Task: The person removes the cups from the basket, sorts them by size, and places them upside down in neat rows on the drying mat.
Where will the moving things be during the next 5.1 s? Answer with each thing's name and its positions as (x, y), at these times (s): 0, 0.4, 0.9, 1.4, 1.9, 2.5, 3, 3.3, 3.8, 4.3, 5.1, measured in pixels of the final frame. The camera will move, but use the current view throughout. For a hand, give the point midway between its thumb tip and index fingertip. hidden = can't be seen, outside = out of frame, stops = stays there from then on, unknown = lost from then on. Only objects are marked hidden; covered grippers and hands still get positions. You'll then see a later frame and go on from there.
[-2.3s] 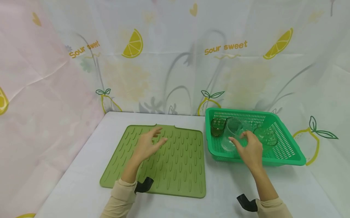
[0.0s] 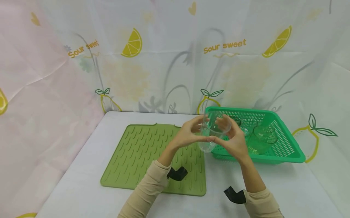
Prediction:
tall clear glass: (212, 131) (208, 136) (203, 134) (199, 131) (198, 128) (197, 124) (196, 120) (196, 119) (194, 120) (192, 123) (191, 123)
left hand: (206, 127) (202, 129) (200, 128) (197, 130) (184, 122) (177, 121) (168, 133) (147, 152) (107, 171) (111, 175) unknown
right hand: (215, 127) (207, 130) (199, 130) (193, 134) (205, 129) (206, 119) (204, 115) (201, 113) (194, 113) (190, 115) (190, 114)

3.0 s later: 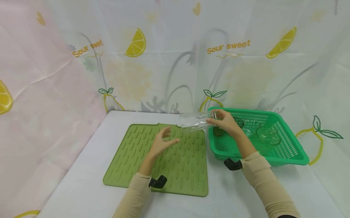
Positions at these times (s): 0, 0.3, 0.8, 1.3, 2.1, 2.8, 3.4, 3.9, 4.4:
left hand: (171, 133) (149, 152) (109, 170) (113, 174) unknown
right hand: (206, 116) (204, 113) (196, 114) (192, 115) (193, 115) (210, 116) (253, 119) (275, 130) (269, 136)

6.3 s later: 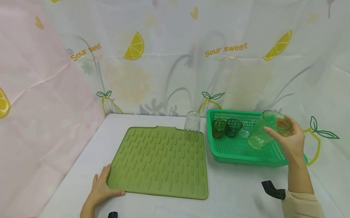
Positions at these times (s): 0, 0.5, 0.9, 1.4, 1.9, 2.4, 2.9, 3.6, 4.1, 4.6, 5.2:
tall light green glass: (268, 130) (254, 128) (241, 130) (223, 134) (209, 136) (198, 140) (196, 140) (192, 138) (188, 131) (194, 132) (194, 133)
left hand: (113, 179) (114, 169) (132, 156) (161, 141) (181, 132) (192, 131) (194, 132) (191, 132) (174, 124) (171, 127) (155, 138)
right hand: (273, 122) (258, 120) (245, 121) (225, 125) (210, 128) (197, 131) (194, 133) (191, 136) (203, 132) stops

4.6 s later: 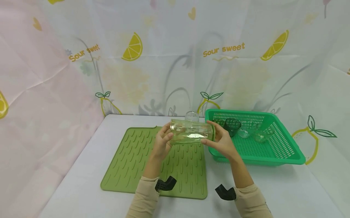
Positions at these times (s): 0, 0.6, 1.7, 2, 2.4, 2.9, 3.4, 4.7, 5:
tall light green glass: (192, 132) (193, 133) (186, 132) (185, 131) (182, 127) (177, 122) (175, 114) (171, 122) (171, 124)
left hand: (170, 127) (154, 139) (106, 183) (109, 182) stops
right hand: (201, 131) (202, 131) (195, 128) (194, 127) (190, 123) (186, 116) (180, 108) (166, 114) (165, 116)

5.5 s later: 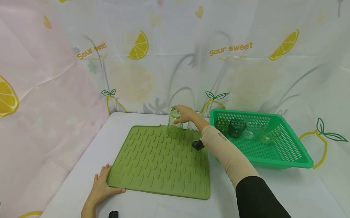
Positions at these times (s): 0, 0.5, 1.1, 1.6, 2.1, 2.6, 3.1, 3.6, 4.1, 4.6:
right hand: (169, 115) (168, 114) (166, 116) (164, 115) (164, 112) (178, 106) (202, 108) (222, 113) (242, 113) (260, 114)

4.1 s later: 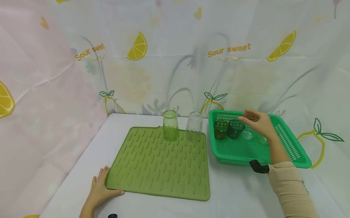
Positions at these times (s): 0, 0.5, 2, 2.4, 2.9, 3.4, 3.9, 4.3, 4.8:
short pale yellow-green glass: (264, 139) (264, 139) (268, 137) (268, 137) (271, 128) (276, 124) (274, 128) (272, 132) (269, 140)
right hand: (241, 114) (259, 114) (266, 134) (266, 136) (271, 125) (277, 120) (278, 124) (277, 129) (272, 137)

